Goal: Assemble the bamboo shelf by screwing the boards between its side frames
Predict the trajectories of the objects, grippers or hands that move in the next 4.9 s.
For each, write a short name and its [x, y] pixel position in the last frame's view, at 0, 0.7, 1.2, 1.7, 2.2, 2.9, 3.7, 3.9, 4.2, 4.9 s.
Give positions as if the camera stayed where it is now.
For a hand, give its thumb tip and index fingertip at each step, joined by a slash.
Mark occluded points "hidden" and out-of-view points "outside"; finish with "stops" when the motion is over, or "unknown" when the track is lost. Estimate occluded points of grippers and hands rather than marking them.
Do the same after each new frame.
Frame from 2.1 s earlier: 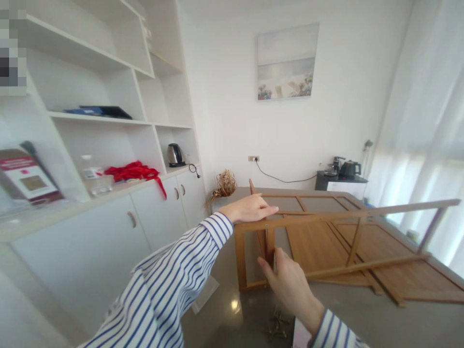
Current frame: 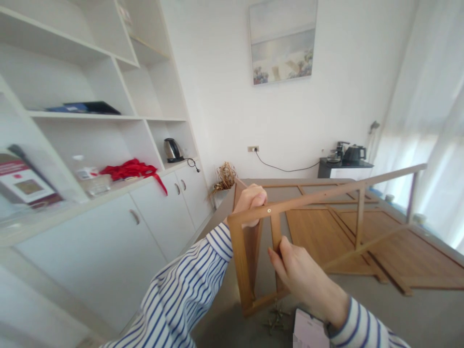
bamboo ladder-like side frame: [348, 222] [342, 229] [341, 240] stops
bamboo shelf board: [248, 232] [249, 232] [247, 229] [248, 234] [248, 242] [247, 242] [243, 238] stops
metal hex key: hidden hidden hidden hidden [307, 261] [280, 257] [273, 255] [271, 255] [270, 254] [268, 253]
left hand: [264, 192]/[262, 207] [260, 210]/[259, 222] [261, 222]/[261, 233] [266, 222]/[263, 234] [265, 236]/[271, 240] [269, 221]/[267, 237] [262, 223]/[263, 238] stops
right hand: [270, 249]/[277, 257] [268, 264]/[273, 270] [307, 282]/[295, 256] [315, 273]/[303, 273] [308, 272]/[299, 254] [293, 282]/[281, 267] [294, 293]/[273, 267] [288, 291]/[271, 269] [287, 284]/[273, 262] [277, 272]/[272, 260]

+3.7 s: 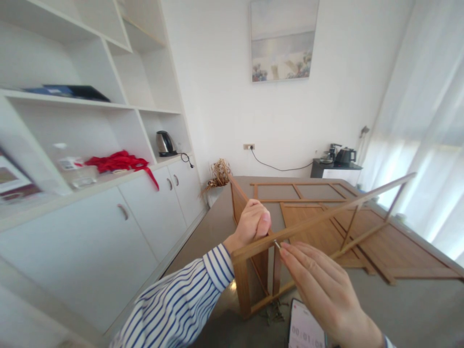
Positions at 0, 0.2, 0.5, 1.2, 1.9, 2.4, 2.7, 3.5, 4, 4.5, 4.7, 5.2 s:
right hand: [299, 281]/[280, 257] [294, 278]/[277, 259] [294, 272]/[278, 252] [284, 261]/[277, 250] [277, 259]/[274, 252] [286, 265]/[278, 253] [285, 265]/[278, 254] [284, 269]/[273, 257] [285, 267]/[274, 256] [276, 266]/[271, 252] [280, 268]/[272, 251] [282, 267]/[284, 281]

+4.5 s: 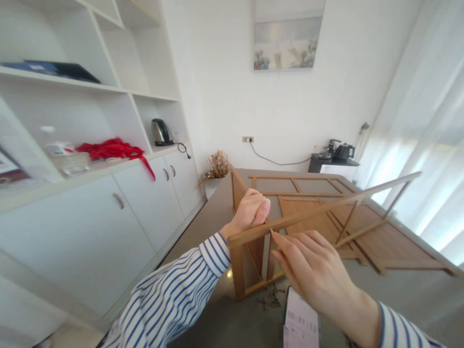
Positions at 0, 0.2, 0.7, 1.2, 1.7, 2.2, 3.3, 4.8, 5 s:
bamboo ladder-like side frame: [339, 225] [339, 225] [339, 225] [339, 225] [339, 225] [339, 225] [355, 219] [351, 206] [349, 207]
bamboo shelf board: [245, 219] [245, 220] [245, 219] [244, 220] [246, 219] [250, 218] [261, 205] [264, 198] [264, 198]
metal hex key: [272, 232] [273, 232] [275, 238] [275, 239] [327, 280] [340, 292] hidden hidden hidden
left hand: [268, 204]/[263, 219] [267, 203]/[263, 219] [265, 203]/[263, 220] [265, 203]/[263, 220] [263, 205]/[265, 215] [223, 266]/[226, 251] [255, 243]/[257, 230] [265, 241]/[269, 239] [265, 240]/[268, 239]
right hand: [278, 256]/[273, 242] [281, 258]/[274, 241] [284, 256]/[286, 270] [283, 253]/[288, 271] [341, 299]/[339, 301] [344, 307]/[343, 299] [281, 256]/[283, 253] [276, 239]/[278, 243] [282, 239]/[283, 237]

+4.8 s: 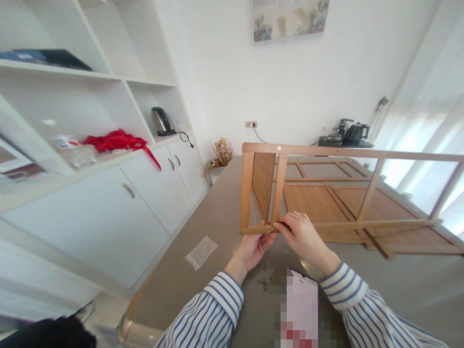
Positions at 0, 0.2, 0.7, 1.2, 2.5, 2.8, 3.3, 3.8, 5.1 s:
bamboo ladder-like side frame: [359, 189] [357, 190] [354, 185] [355, 181] [358, 178] [359, 178] [358, 176] [355, 176] [346, 176]
bamboo shelf board: [262, 184] [262, 183] [262, 176] [260, 169] [265, 166] [267, 165] [269, 166] [268, 165] [262, 169]
left hand: [266, 226]/[269, 225] [265, 226]/[269, 224] [264, 221]/[266, 218] [261, 215]/[263, 214] [263, 216]/[265, 212] [264, 215]/[268, 212] [266, 216]/[272, 211] [265, 217]/[270, 211] [266, 220]/[271, 214]
right hand: [275, 225]/[278, 229] [282, 224]/[283, 222] [268, 269]/[269, 271] [265, 267]/[266, 268] [287, 220]/[279, 217] [284, 220]/[277, 217] [285, 221]/[278, 218] [285, 226]/[278, 220] [278, 221]/[275, 221]

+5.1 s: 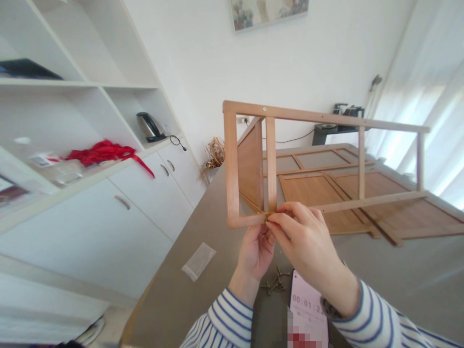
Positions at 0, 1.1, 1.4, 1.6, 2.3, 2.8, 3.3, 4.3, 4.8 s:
bamboo ladder-like side frame: [344, 164] [344, 164] [344, 165] [344, 165] [341, 165] [340, 166] [340, 165] [337, 165] [334, 166]
metal hex key: [349, 272] [349, 272] [348, 268] [346, 269] [301, 239] [277, 231] [276, 231] [276, 232] [272, 230]
small metal screw: [267, 220] [268, 222] [270, 223] [270, 223] [273, 225] stops
left hand: [262, 220]/[266, 214] [263, 221]/[269, 219] [264, 222]/[269, 219] [265, 222]/[270, 220] [268, 224]/[273, 223] [269, 225]/[269, 222] [269, 225]/[270, 222] [270, 227]/[269, 227] [269, 226]/[270, 226]
right hand: [273, 222]/[270, 222] [336, 249]/[331, 249] [352, 275]/[359, 282] [365, 277]/[360, 283] [310, 251]/[310, 251] [285, 241]/[284, 238] [285, 243]/[284, 243] [285, 236]/[286, 249] [279, 240]/[279, 243]

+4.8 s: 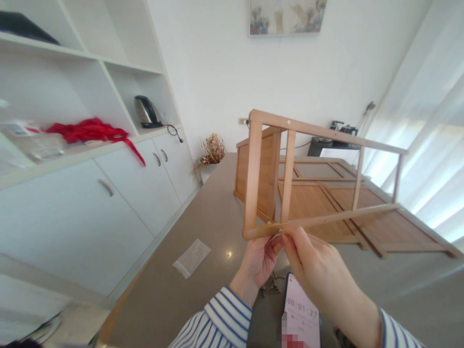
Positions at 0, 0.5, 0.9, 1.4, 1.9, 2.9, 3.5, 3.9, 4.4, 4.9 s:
metal hex key: [281, 231] [284, 233] [290, 244] [284, 236] [285, 238] [287, 241] [287, 240] stops
right hand: [289, 241]/[287, 244] [288, 242]/[284, 242] [296, 260]/[278, 243] [300, 263]/[291, 257] [296, 249]/[295, 253] [312, 256]/[296, 245] [303, 257]/[294, 258] [292, 251]/[287, 250] [298, 264]/[285, 254] [297, 260]/[287, 258]

